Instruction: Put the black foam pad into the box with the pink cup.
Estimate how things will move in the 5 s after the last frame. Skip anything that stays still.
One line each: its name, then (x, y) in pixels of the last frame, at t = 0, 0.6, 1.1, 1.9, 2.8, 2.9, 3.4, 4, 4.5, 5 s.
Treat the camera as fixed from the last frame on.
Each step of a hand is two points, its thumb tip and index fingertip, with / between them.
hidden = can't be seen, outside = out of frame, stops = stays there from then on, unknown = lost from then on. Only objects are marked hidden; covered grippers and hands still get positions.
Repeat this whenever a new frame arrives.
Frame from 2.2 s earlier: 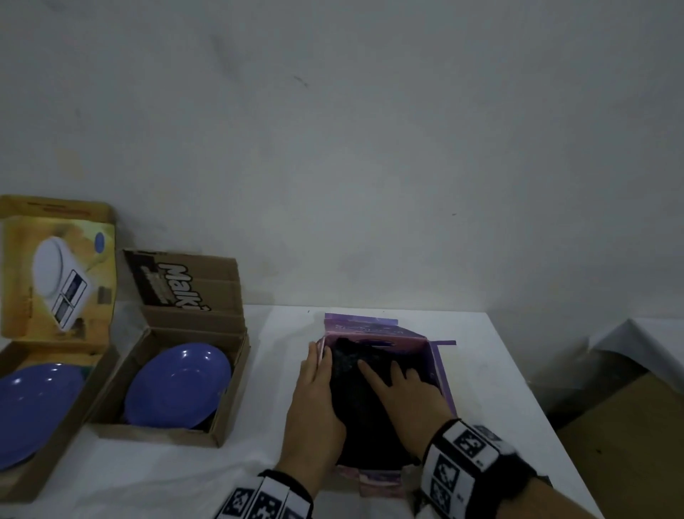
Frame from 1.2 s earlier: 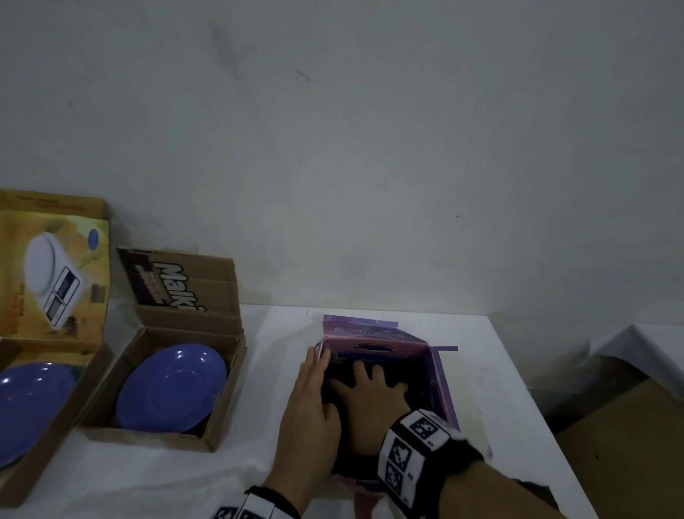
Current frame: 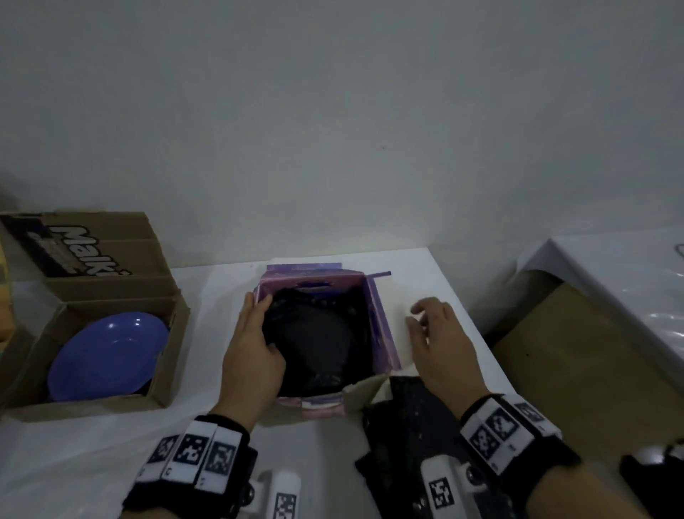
black foam pad: (430, 433) (447, 451) (441, 443) (468, 302) (322, 325) (327, 326) (325, 337) (329, 339) (331, 337) (322, 341)
left hand: (267, 344)/(268, 290) (268, 346)/(278, 304) (269, 346)/(279, 309) (271, 314)/(276, 294) (278, 311)/(270, 289) (270, 305)/(273, 287) (278, 330)/(288, 288) (345, 366)/(337, 302) (344, 377)/(341, 305) (363, 333)/(348, 303)
right hand: (406, 319)/(409, 311) (432, 432)/(461, 384) (438, 414)/(453, 388) (486, 275)/(505, 253) (323, 316)/(315, 252) (304, 367)/(286, 296) (337, 293)/(345, 253) (365, 309)/(391, 267) stops

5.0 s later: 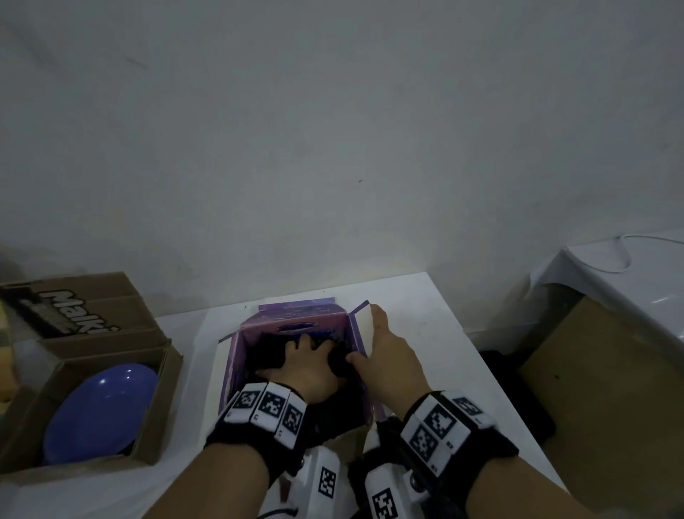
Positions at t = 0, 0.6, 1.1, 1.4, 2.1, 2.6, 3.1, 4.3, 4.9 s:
black foam pad: (396, 480) (396, 480) (396, 480) (396, 480) (396, 480) (431, 497) (422, 482) (340, 365) (324, 382)
left hand: (350, 376)/(337, 342) (299, 443)/(299, 342) (301, 417)/(321, 330) (299, 440)/(337, 357) (324, 380)/(288, 332) (261, 377)/(264, 346) (255, 383)/(262, 353) (235, 370)/(231, 336) (241, 392)/(250, 345)
right hand: (349, 350)/(372, 299) (351, 349)/(373, 300) (350, 349)/(374, 300) (350, 348)/(373, 299) (351, 350)/(374, 302) (390, 488)/(410, 485) outside/(374, 474) (250, 413)/(274, 340) (299, 402)/(275, 339)

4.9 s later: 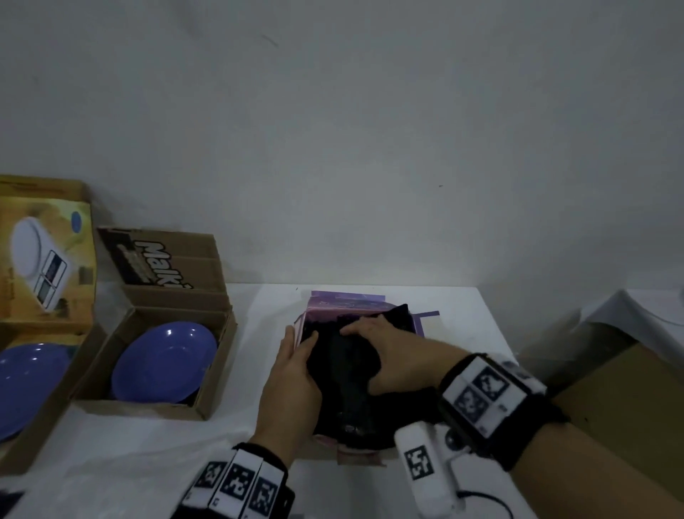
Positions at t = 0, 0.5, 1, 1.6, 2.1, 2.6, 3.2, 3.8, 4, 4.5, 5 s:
black foam pad: (366, 377) (360, 374) (353, 379) (359, 378) (360, 376) (365, 381) (362, 382) (356, 381) stops
left hand: (304, 370)/(318, 326) (302, 368)/(317, 324) (304, 368)/(316, 321) (311, 340)/(312, 312) (306, 363)/(320, 320) (312, 372)/(321, 327) (312, 371)/(324, 335) (311, 372)/(324, 334) (313, 371)/(322, 330) (303, 373)/(305, 313) (312, 363)/(310, 310)
right hand: (366, 390)/(344, 325) (384, 401)/(357, 327) (382, 419)/(352, 330) (322, 409)/(317, 336) (341, 334)/(357, 310) (356, 309)/(364, 337) (358, 351)/(375, 355) (369, 430)/(361, 335) (366, 427)/(353, 328) (368, 429)/(321, 338) (387, 422)/(350, 327)

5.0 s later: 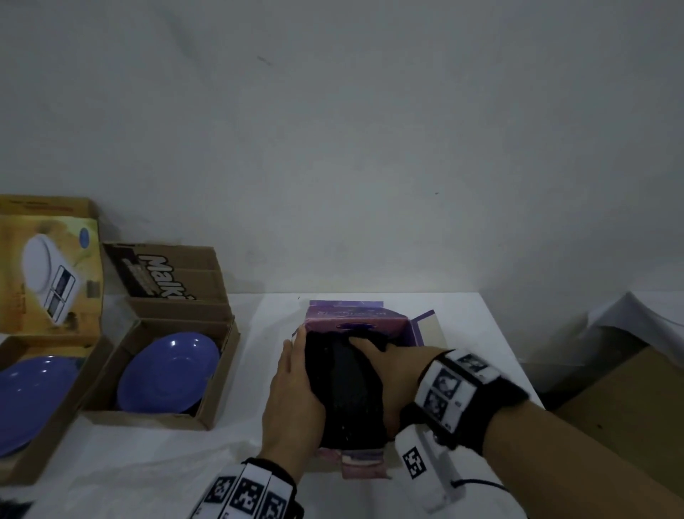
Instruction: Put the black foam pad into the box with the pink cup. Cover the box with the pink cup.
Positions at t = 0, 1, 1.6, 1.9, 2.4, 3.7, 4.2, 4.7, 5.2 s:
black foam pad: (351, 388) (356, 390) (368, 384) (368, 384) (368, 384) hidden hidden hidden hidden
left hand: (308, 372)/(306, 319) (258, 356)/(247, 326) (314, 363)/(304, 323) (312, 341)/(299, 313) (304, 315)/(309, 299) (323, 437)/(320, 378) (314, 430)/(312, 419) (344, 383)/(331, 336) (345, 382)/(330, 336)
right hand: (383, 430)/(347, 335) (323, 439)/(323, 366) (441, 323)/(436, 304) (408, 360)/(414, 336) (409, 360)/(415, 337) (414, 431)/(413, 426) (402, 433)/(419, 447) (401, 418)/(428, 415) (366, 469)/(366, 462)

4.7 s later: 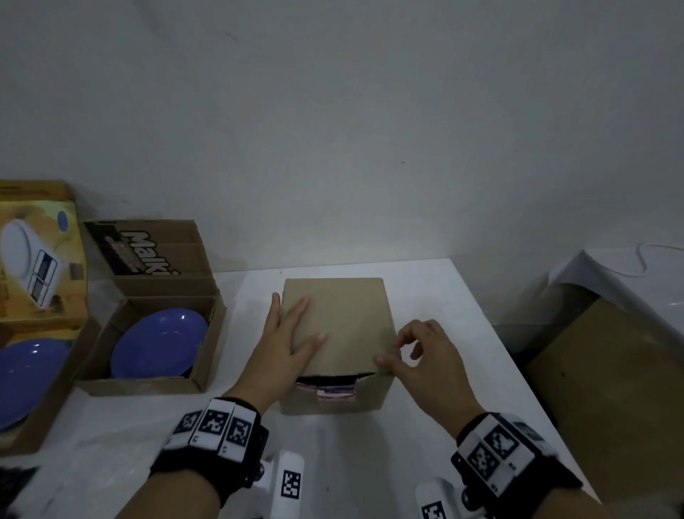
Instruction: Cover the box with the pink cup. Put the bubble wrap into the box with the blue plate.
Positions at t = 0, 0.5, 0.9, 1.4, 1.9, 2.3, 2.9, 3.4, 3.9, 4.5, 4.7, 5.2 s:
clear bubble wrap piece: hidden hidden hidden hidden hidden hidden hidden hidden (148, 413) (179, 343) (156, 353) (178, 361)
left hand: (325, 333)/(311, 295) (325, 332)/(310, 295) (325, 332)/(309, 295) (323, 334)/(310, 297) (323, 334)/(309, 297) (311, 325)/(308, 296) (295, 346)/(296, 315) (105, 380)/(116, 363) (88, 393)/(108, 386) (113, 355)/(126, 330) (112, 336)/(125, 300) (113, 351)/(118, 294)
right hand: (376, 357)/(399, 351) (347, 400)/(347, 395) (348, 390)/(352, 394) (345, 393)/(355, 396) (338, 390)/(352, 328) (318, 386)/(339, 322) (318, 364)/(341, 335) (141, 487)/(150, 431) (149, 413)/(143, 414) (179, 327)/(175, 319) (174, 336)/(170, 303) (178, 387)/(159, 373)

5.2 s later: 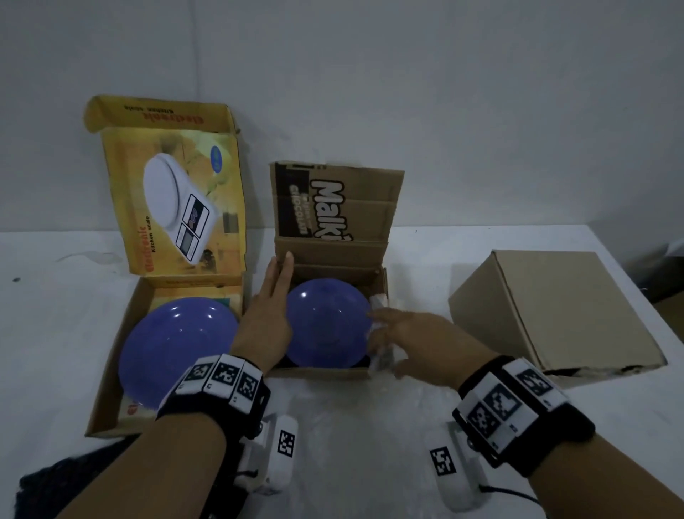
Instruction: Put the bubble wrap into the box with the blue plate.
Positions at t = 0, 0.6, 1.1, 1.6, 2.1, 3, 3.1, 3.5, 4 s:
clear bubble wrap piece: (382, 337) (365, 336) (357, 350) (367, 363) (361, 366) (370, 360) stops
clear bubble wrap piece: hidden hidden hidden hidden hidden hidden hidden (414, 336) (362, 279)
left hand: (279, 317)/(287, 254) (281, 328)/(284, 263) (281, 330)/(283, 262) (286, 326)/(285, 264) (284, 330)/(287, 266) (286, 320)/(283, 267) (286, 321)/(284, 267) (285, 320)/(282, 267) (286, 317)/(276, 265)
right hand: (393, 368)/(363, 349) (391, 374)/(371, 362) (364, 357)/(357, 350) (357, 349)/(337, 326) (359, 364)/(352, 353) (368, 470)/(352, 430) (368, 459)/(364, 442) (426, 334)/(413, 331) (379, 295)/(372, 273)

